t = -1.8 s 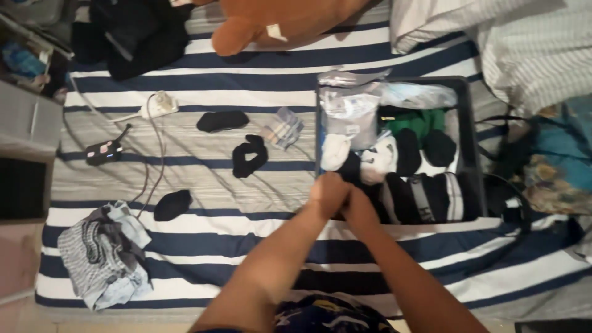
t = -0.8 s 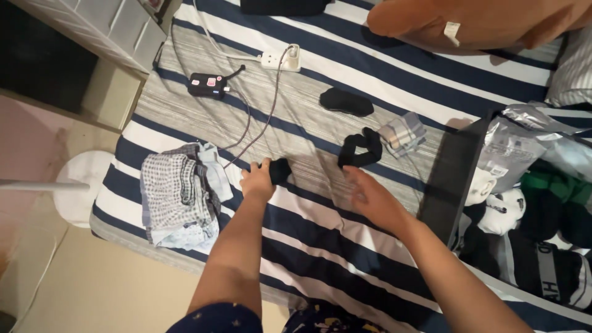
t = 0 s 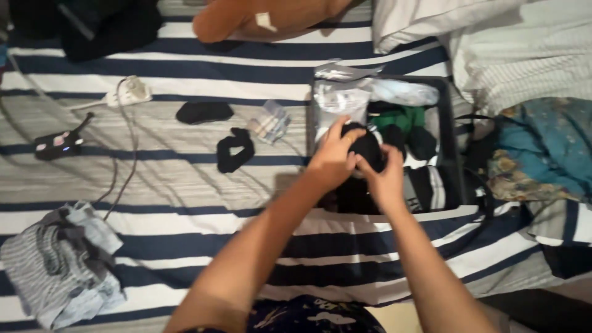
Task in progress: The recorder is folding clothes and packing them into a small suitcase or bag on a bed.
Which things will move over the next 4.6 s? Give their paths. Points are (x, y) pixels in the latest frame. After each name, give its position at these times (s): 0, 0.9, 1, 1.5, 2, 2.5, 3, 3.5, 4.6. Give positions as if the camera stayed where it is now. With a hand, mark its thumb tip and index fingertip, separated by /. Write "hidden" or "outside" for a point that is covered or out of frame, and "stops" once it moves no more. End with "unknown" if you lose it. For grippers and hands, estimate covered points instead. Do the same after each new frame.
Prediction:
bunch of black sock rolls: (409, 142) (404, 134) (403, 134) (419, 149) (434, 179) (432, 175) hidden hidden hidden
black and white gingham boxer shorts: (51, 268) (51, 268) (51, 268) (51, 268) (51, 268) (51, 268) (51, 268) (56, 251) (127, 191)
left hand: (348, 155)/(361, 131) (367, 170)/(368, 159) (374, 159)/(374, 144) (376, 171)/(386, 137) (375, 168)/(383, 143) (377, 168)/(379, 143) (250, 149)/(250, 134) (3, 273)/outside (3, 265)/outside
right hand: (352, 162)/(373, 147) (389, 154)/(407, 130) (386, 153)/(407, 128) (405, 164)/(421, 154) (398, 203)/(416, 179) (402, 190)/(426, 166) (294, 135)/(294, 120) (168, 193)/(156, 186) (182, 190)/(176, 185)

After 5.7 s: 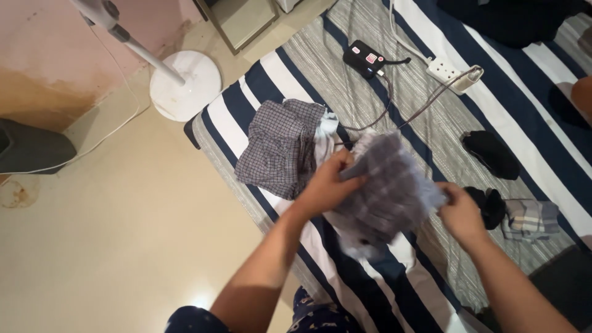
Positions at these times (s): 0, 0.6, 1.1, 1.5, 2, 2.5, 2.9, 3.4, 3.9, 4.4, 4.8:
dark checked boxer shorts: (278, 148) (285, 149) (524, 297) outside outside outside outside stops
blue plaid boxer shorts: (388, 188) (379, 187) (368, 187) (359, 186) stops
left hand: (360, 179)/(350, 168) (271, 159)/(252, 151) (479, 265)/(508, 254) outside outside outside outside outside outside outside unknown
right hand: (434, 202)/(429, 188) (426, 215)/(424, 201) (515, 286)/(538, 226) outside outside outside outside outside outside outside unknown

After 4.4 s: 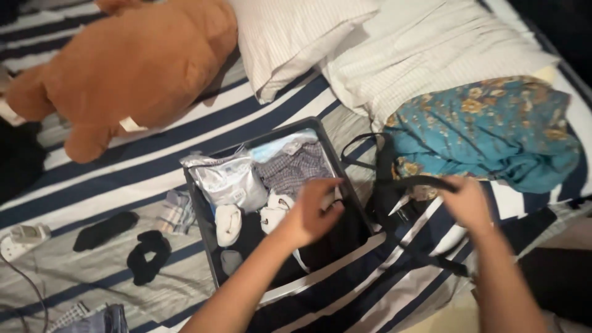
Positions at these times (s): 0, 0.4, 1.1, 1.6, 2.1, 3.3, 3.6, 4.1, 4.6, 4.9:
black leather belt: (412, 190) (479, 137) (300, 142) (294, 179) (283, 159) (259, 183) (264, 182) (248, 157) stops
black woven belt: (377, 153) (377, 153) (377, 153) (377, 153) (377, 153) (377, 153) (377, 153) (374, 156) (379, 144) (400, 135)
left hand: (338, 210)/(337, 179) (436, 254)/(463, 220) (250, 288)/(240, 217) (227, 260)/(220, 228) (234, 185)/(238, 152) (210, 215)/(207, 212) (221, 200)/(209, 194) (265, 208)/(253, 179) (273, 205)/(264, 171) (354, 174)/(339, 98)
right hand: (438, 192)/(438, 185) (530, 153)/(525, 137) (225, 177)/(218, 177) (298, 150)/(332, 132) (310, 138)/(334, 134) (288, 167)/(288, 165) (291, 170)/(291, 164) (366, 178)/(374, 170) (388, 162)/(388, 160) (426, 151)/(426, 133)

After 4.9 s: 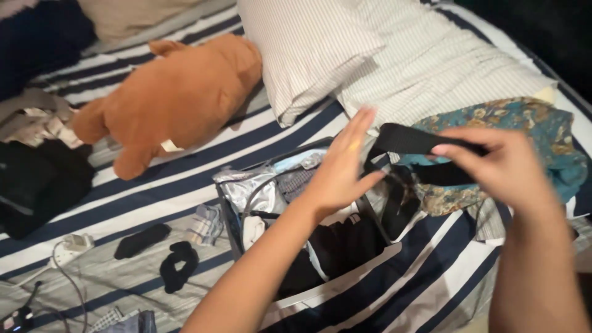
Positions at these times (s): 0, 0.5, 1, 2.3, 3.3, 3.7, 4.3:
black woven belt: (416, 143) (295, 140) (251, 163) (239, 172) (265, 219) (288, 220) (265, 172)
left hand: (380, 173)/(367, 111) (275, 166)/(263, 71) (158, 244)/(165, 112) (185, 119)/(194, 114) (244, 254)/(249, 220) (292, 287)/(273, 236) (264, 207)/(248, 184)
right hand: (439, 152)/(438, 139) (361, 247)/(353, 173) (233, 246)/(221, 226) (243, 261)/(232, 259) (294, 203)/(293, 213) (335, 146)/(310, 192) (249, 267)/(261, 206)

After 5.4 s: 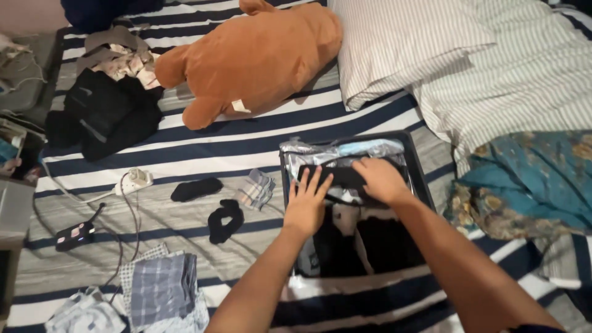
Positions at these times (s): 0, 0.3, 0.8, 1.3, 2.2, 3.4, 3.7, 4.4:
blue plaid boxer shorts: (163, 288) (163, 288) (163, 288) (163, 288) (163, 288) (163, 288) (165, 275) (185, 277)
black woven belt: (344, 177) (340, 184) (347, 179) (345, 187) (329, 183) (304, 185) stops
left hand: (320, 202)/(329, 173) (321, 199)/(326, 185) (322, 183)/(319, 174) (316, 181)/(316, 181) (305, 192)/(308, 178) (129, 311)/(122, 315) (146, 286)/(130, 291) (168, 272)/(179, 263)
right hand: (362, 186)/(355, 167) (351, 197)/(351, 170) (373, 185)/(369, 171) (374, 190)/(367, 178) (357, 185)/(352, 159) (188, 266)/(172, 249) (188, 267)/(175, 248) (198, 276)/(200, 227)

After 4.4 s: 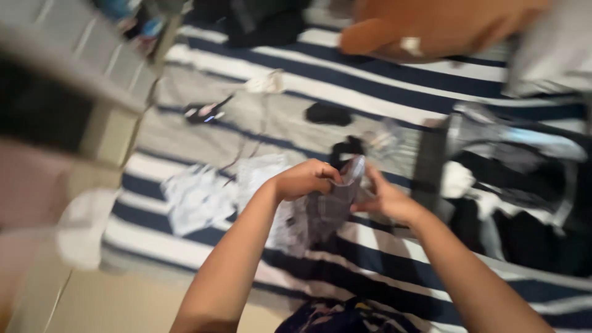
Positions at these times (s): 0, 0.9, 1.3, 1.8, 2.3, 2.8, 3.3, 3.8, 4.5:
blue plaid boxer shorts: (335, 202) (523, 165) (520, 165) (538, 161) (538, 161) (538, 161) hidden hidden hidden
black and white gingham boxer shorts: (256, 170) (256, 170) (256, 170) (256, 170) (256, 170) (256, 170) (256, 170) (256, 170) (264, 188)
pale blue small-print boxer shorts: (273, 203) (273, 203) (273, 203) (282, 200) (288, 200) (431, 128) (548, 161) (525, 168) (540, 168)
left hand: (327, 191)/(339, 187) (507, 188)/(523, 152) (498, 190)/(509, 156) (282, 172)/(261, 155) (291, 191)/(280, 183) (384, 121)/(403, 112) (511, 156)/(510, 124) (500, 182)/(503, 155) (272, 176)/(251, 169)
right hand: (354, 206)/(360, 160) (523, 186)/(541, 158) (515, 184)/(527, 158) (408, 143)/(404, 122) (348, 164)/(342, 135) (461, 121)/(450, 116) (561, 170)/outside (503, 183)/(525, 161) (403, 137)/(390, 109)

